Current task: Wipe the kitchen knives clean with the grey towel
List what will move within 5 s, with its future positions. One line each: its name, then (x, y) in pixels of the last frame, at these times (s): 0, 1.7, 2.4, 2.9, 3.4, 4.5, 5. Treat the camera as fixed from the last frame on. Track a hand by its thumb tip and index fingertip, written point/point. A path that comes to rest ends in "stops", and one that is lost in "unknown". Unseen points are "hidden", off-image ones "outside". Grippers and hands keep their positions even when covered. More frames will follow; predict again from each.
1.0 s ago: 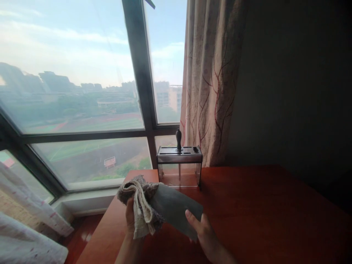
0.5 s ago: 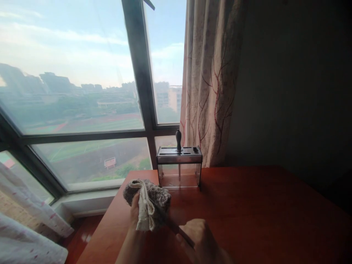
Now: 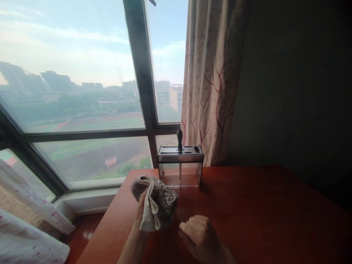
grey patterned towel: (154, 201) hidden (176, 210) (166, 209) (165, 208) (161, 208) (164, 209)
cleaver with black handle: (172, 224) (179, 199) (181, 194) (173, 196) (172, 195) (168, 198) (169, 195)
right hand: (181, 231)/(182, 237) (187, 219)/(186, 223) (191, 216)/(190, 222) (184, 226)/(186, 234) unknown

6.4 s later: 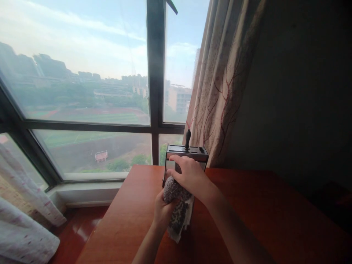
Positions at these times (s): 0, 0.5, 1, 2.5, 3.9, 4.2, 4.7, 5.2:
grey patterned towel: (179, 206) (182, 206) (186, 209) (180, 205) stops
cleaver with black handle: (179, 186) (183, 184) (191, 178) (191, 135) (179, 133) (179, 145) (176, 160) (176, 160)
left hand: (181, 196)/(178, 190) (184, 199)/(182, 189) (189, 203)/(187, 195) (174, 188)/(175, 187) (175, 188)/(183, 188) stops
right hand: (170, 171)/(169, 159) (178, 162)/(177, 147) (183, 150)/(181, 142) (193, 97)/(193, 93) (168, 102)/(169, 98) (170, 119)/(172, 115) (169, 137)/(171, 134) (184, 125)/(184, 120)

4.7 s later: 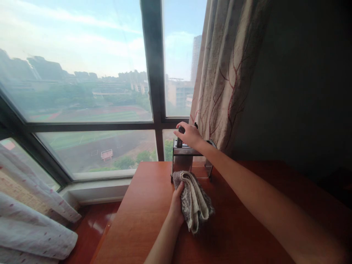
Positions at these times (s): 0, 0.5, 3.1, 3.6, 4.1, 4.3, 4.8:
grey patterned towel: (193, 200) (193, 200) (164, 191) (165, 192) (167, 192) (161, 188) (165, 189)
honing steel with black handle: (192, 156) (194, 147) (177, 199) (179, 199) (179, 201) (179, 196) (187, 190)
left hand: (185, 183)/(192, 182) (185, 183)/(192, 181) (155, 182)/(161, 178) unknown
right hand: (175, 131)/(176, 129) (189, 118)/(189, 113) (196, 204)/(194, 211) (192, 211)/(189, 208) (193, 205)/(190, 212) (200, 202)/(196, 204) (211, 196)/(206, 195)

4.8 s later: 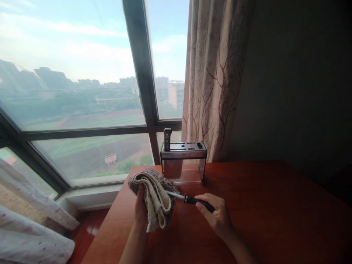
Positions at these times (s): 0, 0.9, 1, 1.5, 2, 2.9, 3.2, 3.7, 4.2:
grey patterned towel: (153, 197) (177, 205) (175, 205) (173, 204) (177, 206) (178, 206) (176, 205) (174, 204) (172, 205)
left hand: (146, 186)/(152, 182) (176, 195)/(175, 189) (174, 194)/(173, 187) (174, 195)/(174, 192) (177, 193)/(175, 188) (177, 193)/(177, 188) (177, 194)/(177, 189) (177, 196)/(175, 190) (170, 191)/(174, 190)
right hand: (198, 204)/(194, 202) (192, 208)/(188, 200) (189, 212)/(184, 201) (188, 206)/(183, 204) (189, 211)/(184, 200) (198, 202)/(191, 195) (193, 208)/(187, 199) (189, 206)/(186, 200) (188, 212)/(184, 201)

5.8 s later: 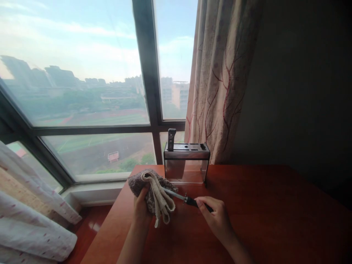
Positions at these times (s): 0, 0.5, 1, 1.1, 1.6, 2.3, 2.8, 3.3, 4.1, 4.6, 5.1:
grey patterned towel: (152, 193) (152, 193) (165, 198) (170, 200) (169, 200) (159, 196) (177, 204) (158, 194) (149, 192) (154, 194) (154, 195)
honing steel with black handle: (178, 196) (178, 193) (177, 193) (177, 193) (175, 192) (177, 191) (178, 191) (178, 191) (181, 189) (186, 186) (188, 189)
left hand: (150, 185)/(150, 183) (149, 185)/(150, 184) (163, 187)/(163, 185) (169, 189)/(170, 188) (168, 189)/(168, 187) (157, 185)/(157, 184) (178, 196)/(171, 185) (156, 185)/(155, 183) (145, 184)/(145, 182) (149, 186)/(148, 185) (151, 187)/(151, 185)
right hand: (199, 202)/(194, 204) (199, 203)/(195, 197) (196, 203)/(193, 200) (196, 203)/(192, 201) (193, 209)/(192, 202) (199, 201)/(200, 197) (197, 200)/(198, 212) (203, 193)/(203, 204) (210, 190)/(207, 191) (213, 189)/(211, 184) (216, 186)/(214, 195)

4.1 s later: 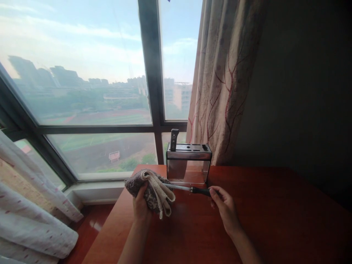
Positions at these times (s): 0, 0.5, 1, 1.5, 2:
right hand: (212, 190)/(209, 192) (214, 190)/(212, 185) (217, 187)/(216, 196) (216, 190)/(214, 185) (216, 186)/(213, 197)

